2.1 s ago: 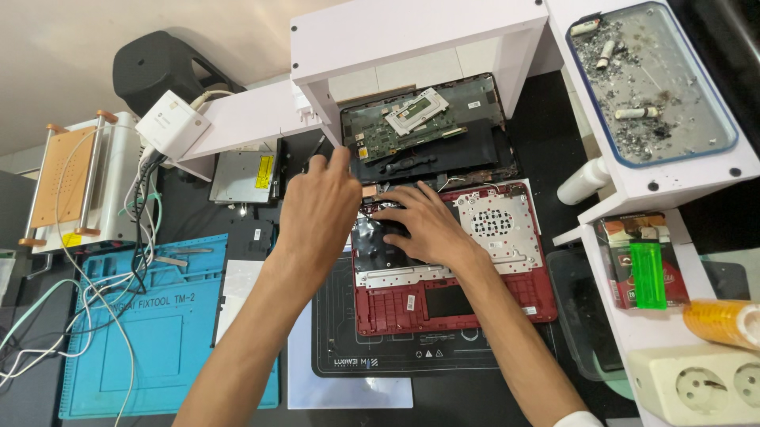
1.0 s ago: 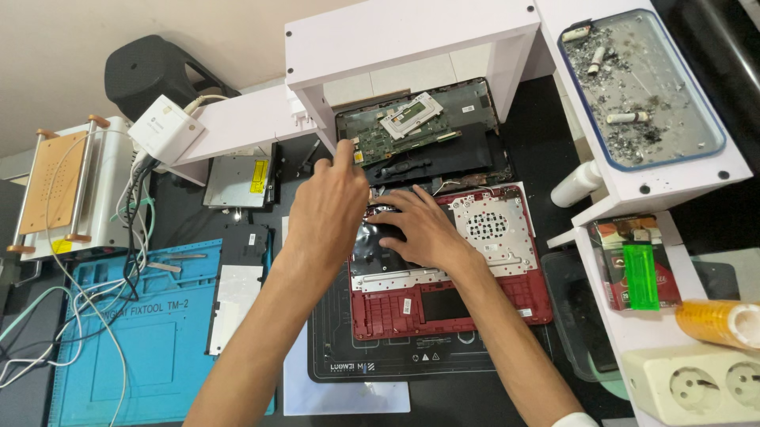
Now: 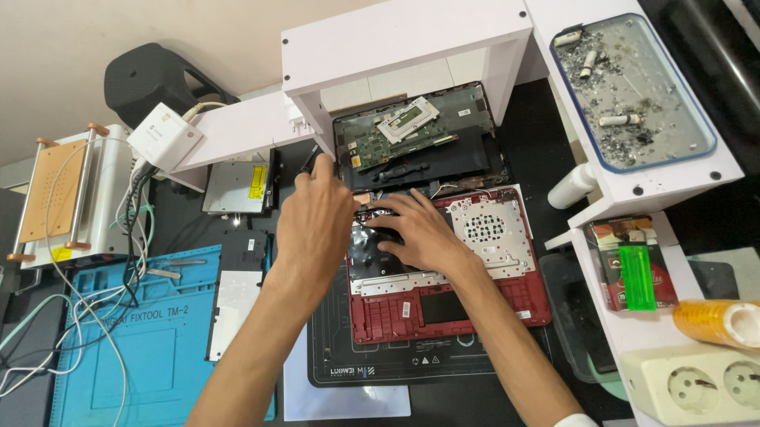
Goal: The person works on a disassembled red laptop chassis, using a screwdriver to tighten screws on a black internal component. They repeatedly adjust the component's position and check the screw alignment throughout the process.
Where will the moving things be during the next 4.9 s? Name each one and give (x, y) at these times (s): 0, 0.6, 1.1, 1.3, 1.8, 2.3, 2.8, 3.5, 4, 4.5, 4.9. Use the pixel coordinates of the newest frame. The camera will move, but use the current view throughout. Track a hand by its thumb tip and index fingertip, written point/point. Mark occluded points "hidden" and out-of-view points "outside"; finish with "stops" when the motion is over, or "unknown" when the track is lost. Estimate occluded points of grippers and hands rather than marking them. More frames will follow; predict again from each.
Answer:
black-handled screwdriver: hidden hidden (322, 188) (336, 181) (343, 182) (327, 189) (339, 186) (348, 184) (358, 182) (356, 190) (358, 191)
left hand: (333, 210)/(326, 198) (339, 201)/(338, 191) (323, 185)/(316, 186) (325, 184)/(319, 177) (333, 181)/(330, 175) (328, 183)/(324, 179) (335, 182)/(330, 178) (340, 179)/(336, 178) (347, 176)/(340, 182) (348, 182)/(343, 194) (348, 180)/(341, 199)
right hand: (382, 252)/(370, 226) (382, 249)/(371, 225) (380, 238)/(380, 205) (406, 205)/(405, 184) (459, 188)/(470, 166) (503, 319)/(511, 313) (515, 349)/(523, 342) (536, 233)/(561, 227) (417, 186)/(419, 167) (417, 189)/(419, 168) (417, 194)/(421, 173)

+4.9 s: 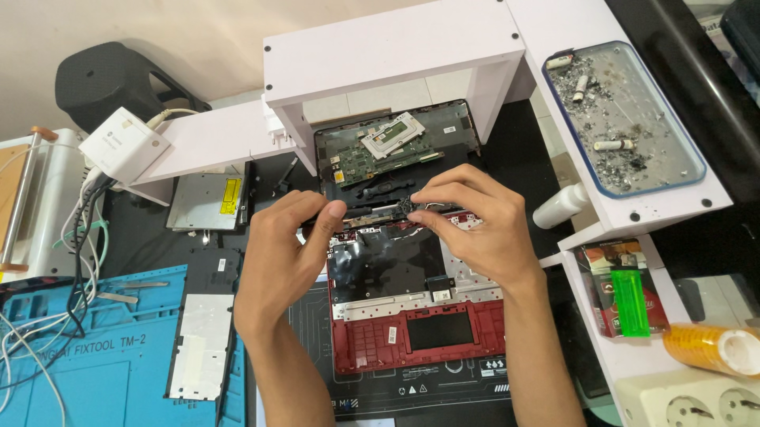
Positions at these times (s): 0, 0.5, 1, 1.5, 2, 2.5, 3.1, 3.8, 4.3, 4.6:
black-handled screwdriver: (353, 213) (354, 215) (355, 215) (360, 210) (351, 208) (342, 206) (341, 210) (295, 244) stops
left hand: (343, 202)/(334, 221) (342, 201)/(335, 226) (354, 216)/(345, 215) (363, 210)/(348, 208) (346, 212)/(332, 205) (329, 212)/(318, 200) (337, 216)/(323, 206) (291, 239)/(276, 245) (293, 236)/(279, 238) (294, 235)/(285, 240)
right hand: (413, 217)/(418, 196) (419, 216)/(421, 197) (412, 225)/(417, 194) (406, 211)/(404, 199) (421, 199)/(422, 188) (450, 187)/(451, 176) (439, 193)/(438, 182) (360, 261)/(351, 232) (353, 278)/(337, 250) (353, 277)/(339, 250)

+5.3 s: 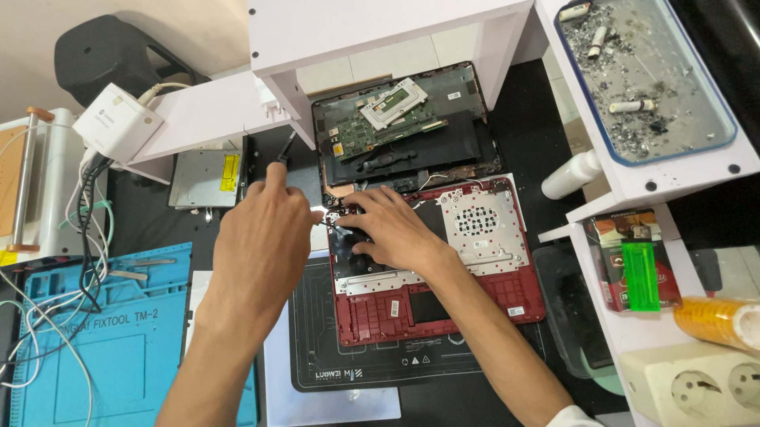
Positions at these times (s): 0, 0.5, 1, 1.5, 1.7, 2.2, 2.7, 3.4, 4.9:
black-handled screwdriver: (318, 213) (325, 211) (337, 208) (332, 210) (327, 209) (301, 206) (309, 206) (319, 185) (356, 181)
left hand: (310, 220)/(286, 220) (296, 223)/(305, 212) (304, 220)/(314, 210) (302, 221)/(309, 209) (294, 219)/(298, 211) (287, 203)/(283, 194) (295, 208)/(292, 195) (306, 185)/(299, 184) (346, 175)/(344, 186)
right hand: (358, 254)/(340, 225) (358, 253)/(341, 224) (357, 252)/(340, 224) (356, 254)/(339, 225) (358, 254)/(341, 226) (352, 236)/(346, 215) (351, 228)/(355, 220) (408, 171)/(400, 159) (432, 183)/(438, 158)

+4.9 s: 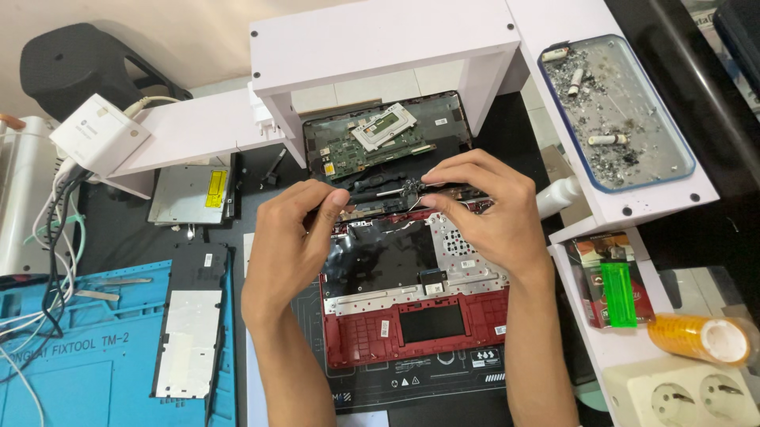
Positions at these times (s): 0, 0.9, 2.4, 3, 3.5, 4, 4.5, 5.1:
black-handled screwdriver: (354, 197) (361, 195) (320, 221) (249, 253) (252, 249) (285, 238) (310, 230) (308, 225)
left hand: (345, 191)/(340, 201) (353, 195)/(347, 197) (310, 225)/(299, 217) (255, 247)/(246, 247) (258, 246)/(250, 243) (282, 233)/(265, 244) (280, 243)/(276, 233) (276, 238)/(279, 228)
right hand: (426, 200)/(432, 177) (432, 191)/(436, 179) (410, 200)/(409, 188) (349, 249)/(341, 226) (345, 261)/(334, 237) stops

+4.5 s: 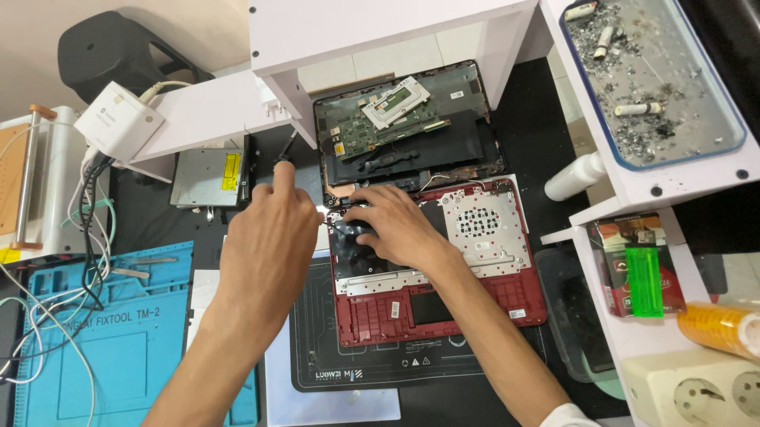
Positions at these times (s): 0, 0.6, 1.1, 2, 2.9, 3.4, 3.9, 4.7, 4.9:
black-handled screwdriver: (321, 213) (318, 208) (293, 192) (342, 197) (351, 197) (352, 191) (349, 189) (350, 184) (344, 185)
left hand: (290, 228)/(286, 217) (286, 223)/(289, 212) (281, 188)/(267, 191) (331, 189)/(321, 196) (342, 196)/(333, 191) (345, 195)/(331, 190) (339, 194)/(327, 187) (340, 188)/(326, 186) (335, 185)/(319, 184)
right hand: (363, 243)/(349, 221) (362, 242)/(349, 220) (383, 200)/(377, 189) (420, 196)/(414, 180) (413, 203)/(416, 181) (413, 189)/(415, 173) (413, 190)/(417, 171) (406, 171)/(414, 162) (419, 164)/(427, 156)

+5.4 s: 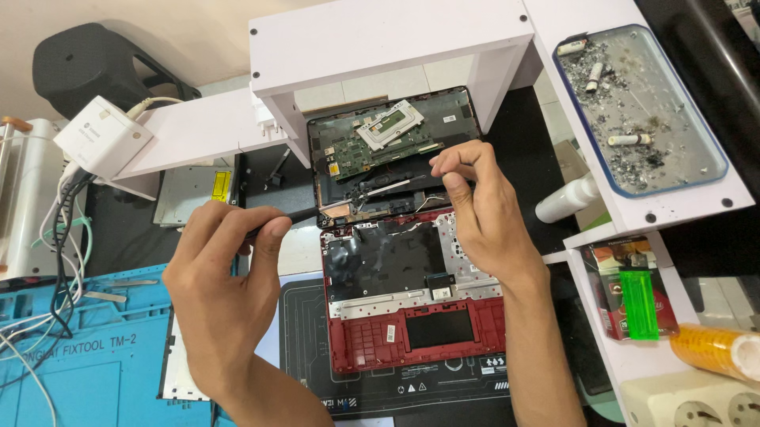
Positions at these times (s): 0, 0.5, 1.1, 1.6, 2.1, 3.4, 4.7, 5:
black-handled screwdriver: (309, 212) (317, 212) (321, 211) (333, 213) (342, 214) (253, 259) (298, 241) (301, 236)
left hand: (284, 216)/(270, 215) (296, 215)/(281, 215) (300, 213)/(287, 213) (315, 213)/(299, 214) (325, 215)/(313, 213) (254, 257)/(245, 248) (293, 245)/(288, 240) (281, 250)/(287, 240)
right hand: (446, 171)/(449, 167) (440, 176)/(435, 175) (438, 182)/(439, 174) (442, 194)/(442, 183) (448, 195)/(450, 183) (353, 282)/(336, 243) stops

